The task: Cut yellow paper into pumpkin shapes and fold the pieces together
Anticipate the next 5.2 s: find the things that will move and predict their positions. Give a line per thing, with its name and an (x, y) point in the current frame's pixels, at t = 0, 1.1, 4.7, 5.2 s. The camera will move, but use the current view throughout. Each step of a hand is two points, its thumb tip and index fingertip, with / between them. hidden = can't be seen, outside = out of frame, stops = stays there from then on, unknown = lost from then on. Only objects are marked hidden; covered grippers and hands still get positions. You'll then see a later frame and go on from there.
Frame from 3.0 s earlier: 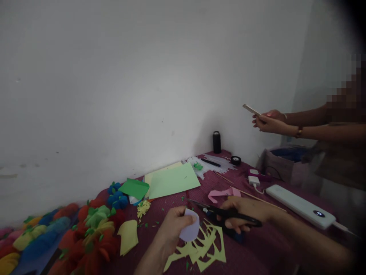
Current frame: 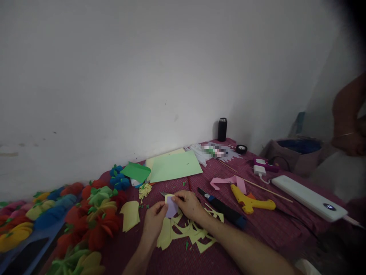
left hand: (170, 205)/(170, 203) (173, 206)/(174, 206) (174, 207)/(177, 210) (174, 206)/(176, 211)
right hand: (174, 197)/(173, 204) (174, 201)/(173, 199) (208, 151)/(207, 149) (212, 154)/(212, 151)

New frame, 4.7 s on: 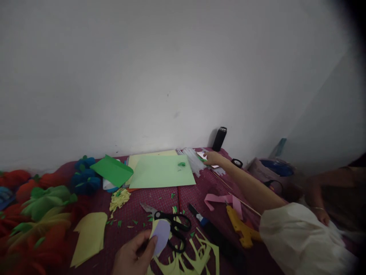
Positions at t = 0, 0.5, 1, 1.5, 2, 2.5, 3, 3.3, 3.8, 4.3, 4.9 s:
lavender paper template: (161, 236) (161, 235) (161, 237) (161, 237) (161, 236) (162, 237) (161, 237) (160, 236) (160, 235) (154, 229) (151, 224)
rounded yellow paper cutout: (156, 228) (155, 227) (156, 228) (155, 228) (155, 227) (156, 228) (155, 227) (154, 227) (155, 226) (149, 222) (144, 217)
left hand: (159, 238)/(161, 238) (159, 236)/(161, 240) (159, 237)/(161, 240) (159, 238)/(161, 241) (159, 236)/(161, 238) (159, 238)/(161, 239) (158, 237)/(160, 243) (158, 237)/(160, 243) (157, 236)/(160, 237) (151, 231)/(155, 227) (150, 231)/(150, 223)

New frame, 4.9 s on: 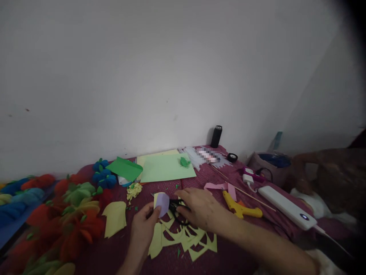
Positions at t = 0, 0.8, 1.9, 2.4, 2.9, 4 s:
lavender paper template: (162, 204) (169, 208) (170, 208) (170, 209) (175, 217) (174, 213)
rounded yellow paper cutout: (157, 199) (164, 202) (167, 198) (166, 199) hidden hidden
left hand: (162, 207)/(161, 204) (163, 207)/(166, 207) (167, 210)/(164, 207) (170, 212)/(168, 213) (171, 216)/(172, 221) (153, 204)/(154, 202)
right hand: (179, 208)/(175, 196) (172, 200)/(170, 205) (173, 199)/(171, 202) (171, 205)/(168, 204) (171, 206)/(169, 211) (172, 202)/(169, 199)

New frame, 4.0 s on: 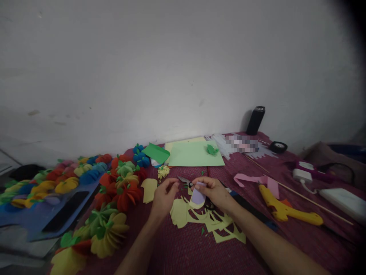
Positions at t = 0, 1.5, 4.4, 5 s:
lavender paper template: (198, 196) (182, 204) (218, 219) (237, 203)
left hand: (177, 184)/(179, 182) (135, 173)/(137, 168) (185, 201)/(184, 196) (195, 191)/(194, 199)
right hand: (196, 185)/(193, 182) (183, 198)/(186, 204) (216, 213)/(221, 222) (238, 195)/(234, 204)

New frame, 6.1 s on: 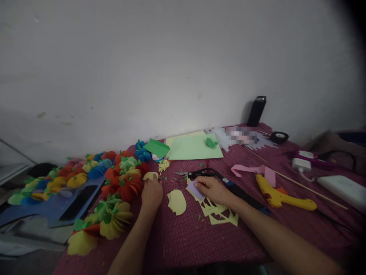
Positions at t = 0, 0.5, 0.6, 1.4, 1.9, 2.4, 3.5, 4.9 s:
yellow paper square: (151, 178) (151, 178) (151, 178) (158, 177) (156, 181) (160, 182) (161, 181) (192, 178)
left hand: (160, 182)/(156, 177) (156, 181)/(155, 172) (157, 181)/(155, 171) (161, 179)/(153, 168) (152, 173)/(150, 173) (155, 177)/(156, 175) (164, 182)/(161, 184) (190, 183)/(196, 186)
right hand: (195, 183)/(197, 190) (195, 188)/(197, 195) (195, 189)/(197, 196) (195, 189)/(195, 195) (195, 187)/(196, 193) (195, 189)/(196, 195) (195, 190)/(197, 196) (196, 178)/(197, 181)

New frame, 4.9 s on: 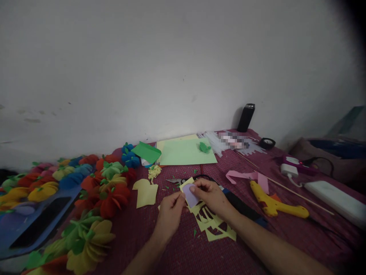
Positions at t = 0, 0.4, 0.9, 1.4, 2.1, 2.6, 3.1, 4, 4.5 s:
lavender paper template: (190, 195) (190, 196) (190, 195) (187, 191) (188, 188) (185, 194) (182, 192) (185, 200) (185, 200)
left hand: (185, 194)/(191, 197) (187, 194)/(192, 198) (186, 195)/(191, 198) (183, 190)/(189, 192) (179, 196)/(183, 194) (185, 193)/(186, 198) (181, 191)/(182, 194) (185, 197)/(187, 200) (184, 196)/(187, 198)
right hand: (192, 188)/(192, 191) (192, 188)/(191, 191) (191, 189)/(191, 191) (190, 191)/(189, 192) (190, 196)/(187, 192) (188, 203)/(186, 201) (189, 192)/(189, 197) (189, 207)/(191, 213) (189, 199)/(193, 211)

